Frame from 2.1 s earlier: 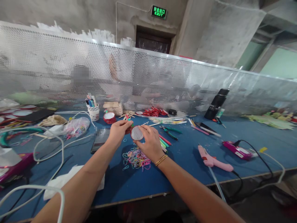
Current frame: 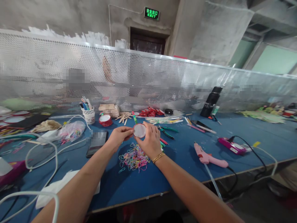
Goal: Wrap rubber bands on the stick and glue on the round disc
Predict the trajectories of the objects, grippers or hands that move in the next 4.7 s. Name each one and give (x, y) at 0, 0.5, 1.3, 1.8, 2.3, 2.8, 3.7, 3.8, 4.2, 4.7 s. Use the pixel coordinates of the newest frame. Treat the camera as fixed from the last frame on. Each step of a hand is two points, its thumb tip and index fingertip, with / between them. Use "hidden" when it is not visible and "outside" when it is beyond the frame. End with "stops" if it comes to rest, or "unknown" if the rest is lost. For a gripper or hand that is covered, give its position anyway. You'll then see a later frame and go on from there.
red-rimmed white round disc: (140, 131) (134, 130) (128, 131) (132, 132) (128, 138) (127, 139) stops
left hand: (135, 131)/(134, 130) (131, 129)/(129, 130) (129, 130)/(128, 131) (128, 130)/(127, 132) (122, 134)/(122, 137) (122, 136)/(121, 139) (123, 136)/(122, 137) (123, 134)/(123, 135) (125, 126)/(124, 131) (126, 123)/(126, 130)
right hand: (137, 135)/(144, 122) (137, 134)/(143, 123) (143, 130)/(143, 133) (144, 130)/(144, 132) (145, 130)/(144, 133) (145, 130)/(144, 133) (156, 124)/(153, 124) (157, 123)/(155, 123) (144, 122)/(142, 124) (135, 124)/(135, 127)

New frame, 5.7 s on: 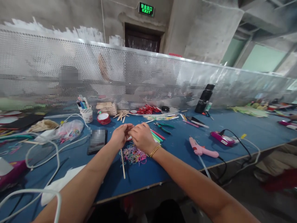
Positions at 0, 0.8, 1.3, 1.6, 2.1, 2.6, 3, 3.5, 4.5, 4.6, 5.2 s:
thin wooden stick: (123, 164) (117, 157) (126, 159) (132, 140) (133, 126) (132, 127) (131, 128) (122, 123) (135, 128) (134, 127) (127, 120)
green-handled cutting pliers: (162, 127) (162, 127) (162, 127) (162, 127) (162, 127) (161, 127) (166, 114) (148, 119) (151, 121) (148, 122) (140, 128)
left hand: (127, 125)/(131, 125) (125, 120)/(127, 123) (127, 122)/(128, 124) (130, 121)/(131, 124) (136, 126)/(136, 126) (136, 125)/(136, 126) (135, 124)/(135, 125) (124, 118)/(124, 120) (135, 128)/(136, 126) (134, 128)/(135, 128) (125, 121)/(127, 122)
right hand: (131, 136)/(130, 136) (115, 184)/(119, 185) (127, 180)/(130, 181) (134, 138)/(134, 136) (152, 122)/(155, 119) (160, 127)/(162, 127) (168, 111)/(162, 115) (147, 126)/(143, 118) (152, 121)/(147, 118) (150, 123)/(144, 120) (141, 135)/(135, 129)

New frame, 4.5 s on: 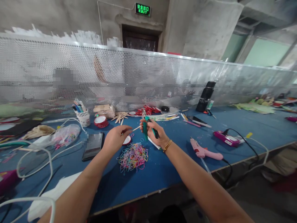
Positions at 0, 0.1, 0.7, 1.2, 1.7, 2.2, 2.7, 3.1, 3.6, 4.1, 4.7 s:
thin wooden stick: (132, 131) (131, 130) (123, 123) (128, 126) (127, 127) (127, 127) (128, 125) stops
green-handled cutting pliers: (147, 124) (144, 125) (136, 131) (137, 131) (135, 132) (135, 132) stops
left hand: (132, 131)/(132, 129) (130, 131)/(132, 131) (121, 124)/(123, 125) (125, 127)/(127, 127) (125, 129)/(126, 129) (125, 128)/(127, 129) (127, 127)/(128, 128) stops
right hand: (149, 124)/(144, 121) (146, 126)/(141, 122) (138, 139)/(132, 133) (137, 138)/(132, 132) (136, 139)/(135, 135) (135, 139)/(135, 131) (136, 136)/(135, 133) (136, 137)/(136, 135) (137, 137)/(133, 132) (137, 137)/(135, 136) (136, 137)/(135, 136)

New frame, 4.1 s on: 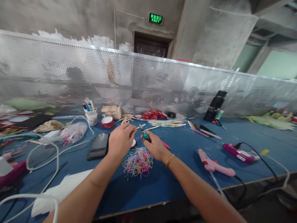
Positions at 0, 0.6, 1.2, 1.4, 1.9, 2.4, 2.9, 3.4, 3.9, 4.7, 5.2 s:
thin wooden stick: (138, 128) (137, 129) (137, 129) (137, 129) (137, 129) (138, 128) (137, 128) (139, 131) (141, 135) (137, 132) (140, 135)
green-handled cutting pliers: (145, 136) (144, 137) (144, 137) (145, 137) (145, 137) (145, 136) (166, 132) (175, 140) stops
left hand: (136, 130)/(137, 130) (136, 130)/(137, 132) (136, 130)/(137, 132) (137, 131)/(137, 132) (135, 131)/(135, 133) (135, 131)/(135, 133) (135, 130)/(136, 131) (136, 133)/(137, 134) (139, 136)/(141, 137) (137, 133)/(138, 133) (139, 136)/(141, 131)
right hand: (143, 141)/(142, 139) (143, 141)/(141, 140) (143, 141)/(141, 141) (143, 140)/(144, 142) (143, 141)/(141, 139) (143, 141)/(143, 140) (164, 136)/(167, 130) (145, 134)/(144, 126) (143, 135)/(144, 136) (147, 133)/(146, 136) (146, 135)/(141, 135)

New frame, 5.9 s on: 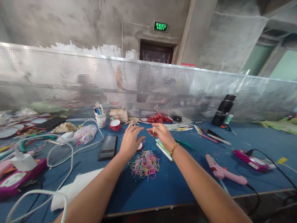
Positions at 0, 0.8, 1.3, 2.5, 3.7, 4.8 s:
thin wooden stick: (147, 137) (147, 137) (147, 135) (150, 138) (154, 146) (154, 147)
pink hot glue gun: (220, 172) (220, 172) (220, 172) (223, 167) (177, 167) (176, 167)
left hand: (144, 137)/(145, 129) (148, 139)/(147, 135) (148, 137)/(147, 134) (150, 141)/(152, 138) (151, 148)/(153, 144) (150, 148)/(153, 145)
right hand: (154, 127)/(153, 125) (154, 130)/(152, 129) (184, 137)/(183, 138) (224, 174)/(219, 166) (182, 173)/(167, 175) (180, 171)/(169, 183)

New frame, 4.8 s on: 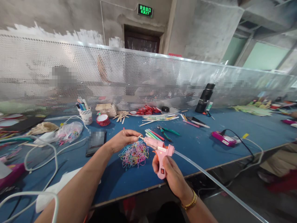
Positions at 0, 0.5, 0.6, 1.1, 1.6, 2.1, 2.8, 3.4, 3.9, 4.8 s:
red-rimmed white round disc: (130, 138) (130, 138) (130, 138) (130, 138) (130, 138) (130, 138) (130, 138) (130, 138) (121, 136) (125, 133)
thin wooden stick: (141, 138) (141, 138) (141, 138) (141, 138) (140, 137) (139, 134) (131, 124) (126, 120) (116, 116) (117, 116)
pink hot glue gun: (161, 152) (160, 153) (161, 153) (161, 153) (161, 152) (161, 152) (196, 146) (191, 142) (196, 148) (196, 148)
left hand: (138, 140)/(141, 136) (138, 140)/(141, 136) (138, 140)/(141, 136) (138, 140)/(140, 136) (137, 140)/(140, 136) (137, 136)/(139, 134) (131, 127)/(133, 124) (126, 122)/(128, 119) (118, 117)/(118, 115) (118, 117)/(119, 115)
right hand: (164, 156)/(156, 168) (164, 156)/(156, 170) (164, 156)/(156, 170) (164, 156)/(156, 169) (164, 156)/(157, 169) (165, 156)/(155, 164) (200, 150)/(195, 145) (186, 140)/(184, 130) (116, 140)/(128, 129) (123, 137)/(130, 128)

